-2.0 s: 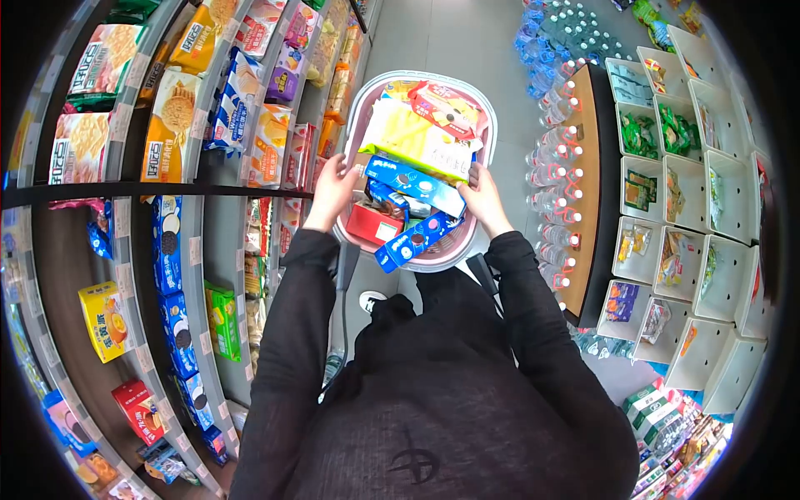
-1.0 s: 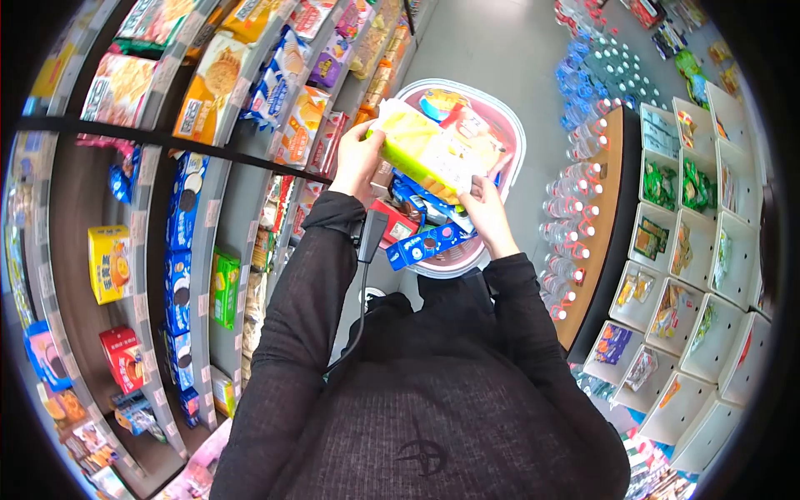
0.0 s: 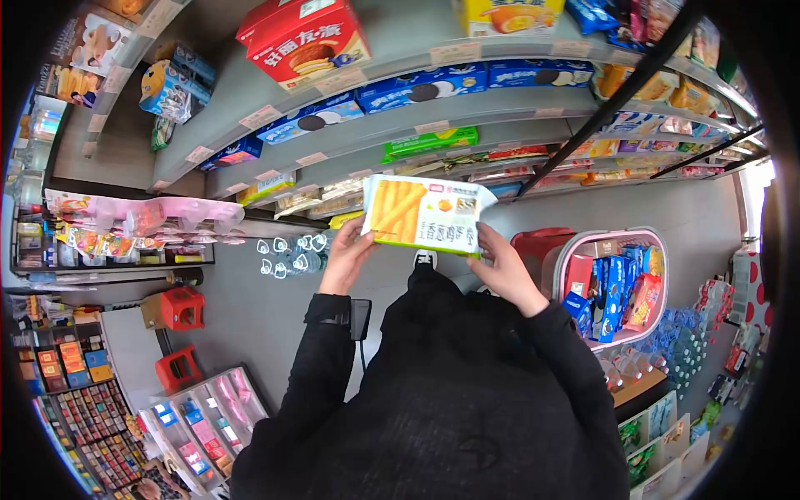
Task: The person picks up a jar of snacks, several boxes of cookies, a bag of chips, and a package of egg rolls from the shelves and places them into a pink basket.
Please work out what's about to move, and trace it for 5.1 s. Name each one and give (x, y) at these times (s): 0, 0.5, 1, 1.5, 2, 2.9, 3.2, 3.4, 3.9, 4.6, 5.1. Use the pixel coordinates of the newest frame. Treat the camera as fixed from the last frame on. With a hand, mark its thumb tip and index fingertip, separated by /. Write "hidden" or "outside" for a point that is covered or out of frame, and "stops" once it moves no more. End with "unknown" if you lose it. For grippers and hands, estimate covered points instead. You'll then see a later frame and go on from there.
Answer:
yellow-green egg roll package: (424, 214) (323, 186) (337, 170) (332, 170) (332, 167) (347, 163) stops
red cracker packet: (642, 302) (642, 302) (642, 302) (642, 302) (642, 302) (642, 302) (642, 302) (642, 302) (641, 304) (645, 302) (628, 247)
left hand: (371, 236)/(370, 219) (289, 219)/(290, 209) (303, 184)/(302, 176) (302, 185)/(298, 179) (302, 186)/(301, 175) (357, 197)/(359, 188) (487, 220)/(491, 205) (566, 251)/(569, 238) (649, 291)/(656, 282) (647, 304)/(649, 283) (607, 250)/(615, 224)
right hand: (469, 262)/(478, 223) (362, 207)/(363, 176) (376, 181)/(378, 155) (365, 178)/(364, 153) (368, 171)/(365, 153) (482, 220)/(483, 205) (601, 286)/(602, 273) (632, 321)/(639, 314) (637, 326)/(638, 330) (642, 321)/(646, 319) (632, 285)/(649, 273)

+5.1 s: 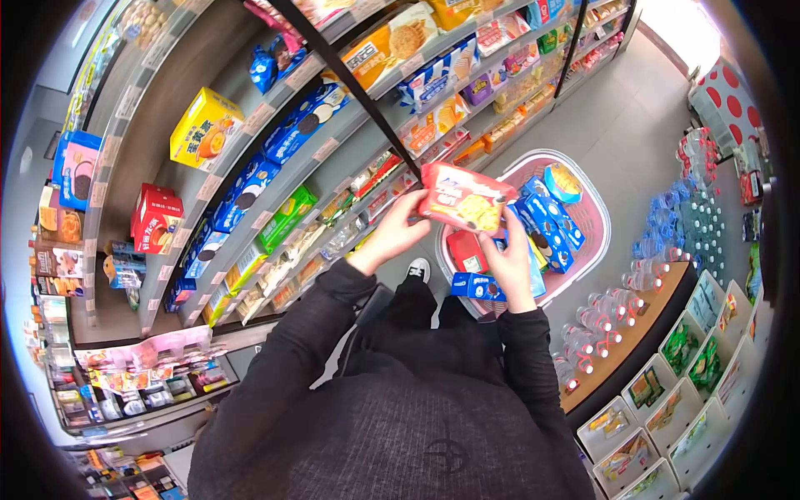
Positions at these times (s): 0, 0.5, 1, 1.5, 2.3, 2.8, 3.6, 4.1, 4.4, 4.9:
red cracker packet: (466, 200) (361, 204) (339, 173) (339, 176) (341, 165) stops
blue and white Oreo box: (532, 265) (532, 265) (532, 265) (532, 265) (532, 265) (519, 249) (508, 277) (458, 273) (397, 237) (312, 188)
left hand: (425, 224)/(427, 193) (334, 233)/(337, 211) (328, 203)/(329, 178) (331, 191)/(331, 171) (339, 201)/(331, 180) (423, 238)/(430, 222) (463, 256)/(460, 226) (390, 260)/(398, 241) (321, 238)/(332, 220) (252, 213)/(256, 200)
right hand: (483, 235)/(505, 208) (377, 219)/(386, 190) (354, 169)/(355, 147) (355, 159)/(355, 146) (397, 216)/(403, 185) (523, 287)/(553, 271) (547, 321)/(554, 296) (518, 291)/(519, 268) (461, 235)/(462, 213) (332, 167)/(346, 140)

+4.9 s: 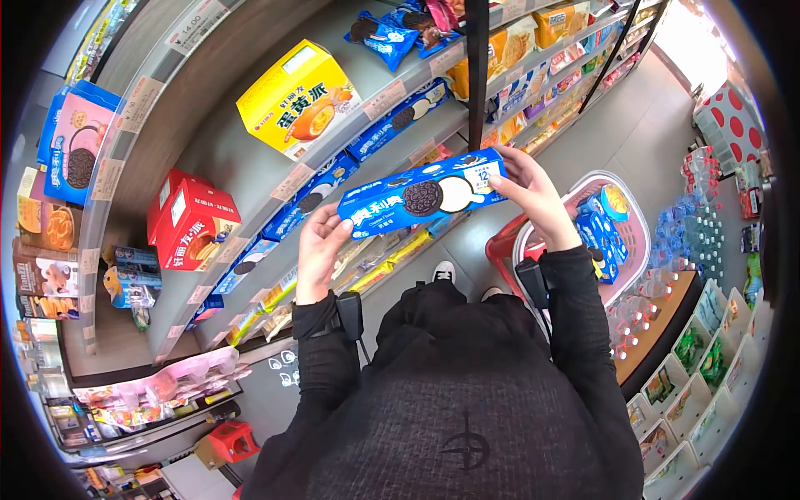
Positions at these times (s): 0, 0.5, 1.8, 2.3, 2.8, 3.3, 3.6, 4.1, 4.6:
blue and white Oreo box: (422, 195) (391, 145) (403, 127) stops
blue and pink Oreo box: (567, 301) (567, 301) (567, 301) (567, 301) (565, 300) (568, 297) (567, 294) (441, 307) (287, 321)
left hand: (349, 222)/(347, 204) (341, 195)/(326, 167) (388, 202)/(361, 164) (424, 207)/(428, 199) (543, 262)/(544, 247) (551, 306)/(556, 280) (555, 304)/(551, 270) (379, 278)/(381, 261) (241, 320)/(253, 306)
right hand: (493, 178)/(491, 148) (440, 127)/(443, 95) (451, 144)/(438, 114) (558, 243)/(556, 228) (579, 306)/(587, 287) (574, 313)/(577, 288) (578, 316)/(584, 283) (518, 309)/(508, 271) (344, 320)/(344, 280)

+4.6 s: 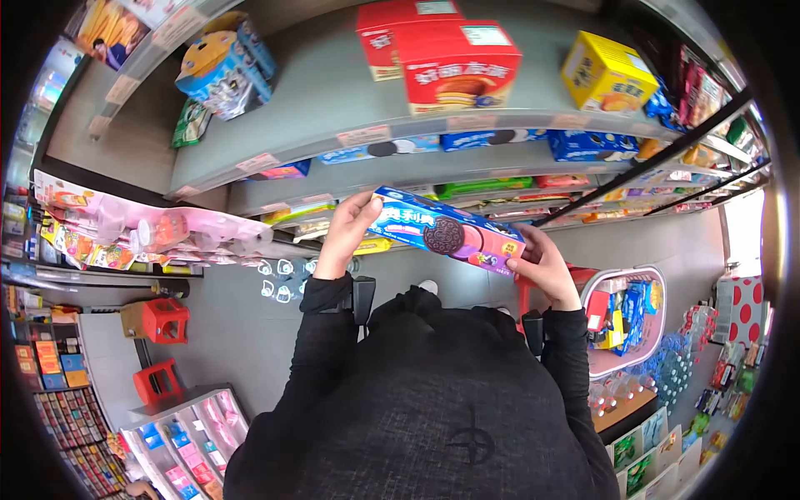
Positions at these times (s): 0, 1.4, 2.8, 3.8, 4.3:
blue and pink Oreo box: (448, 234) (269, 182) (238, 194) (250, 189) (305, 193)
left hand: (378, 201)/(388, 194) (253, 198)/(233, 184) (274, 217)/(254, 185) (275, 220)/(254, 185) (416, 232)/(437, 221)
right hand: (507, 264)/(511, 227) (322, 188)/(324, 158) (278, 172)/(276, 151) (292, 192)/(289, 172) (486, 252)/(489, 232)

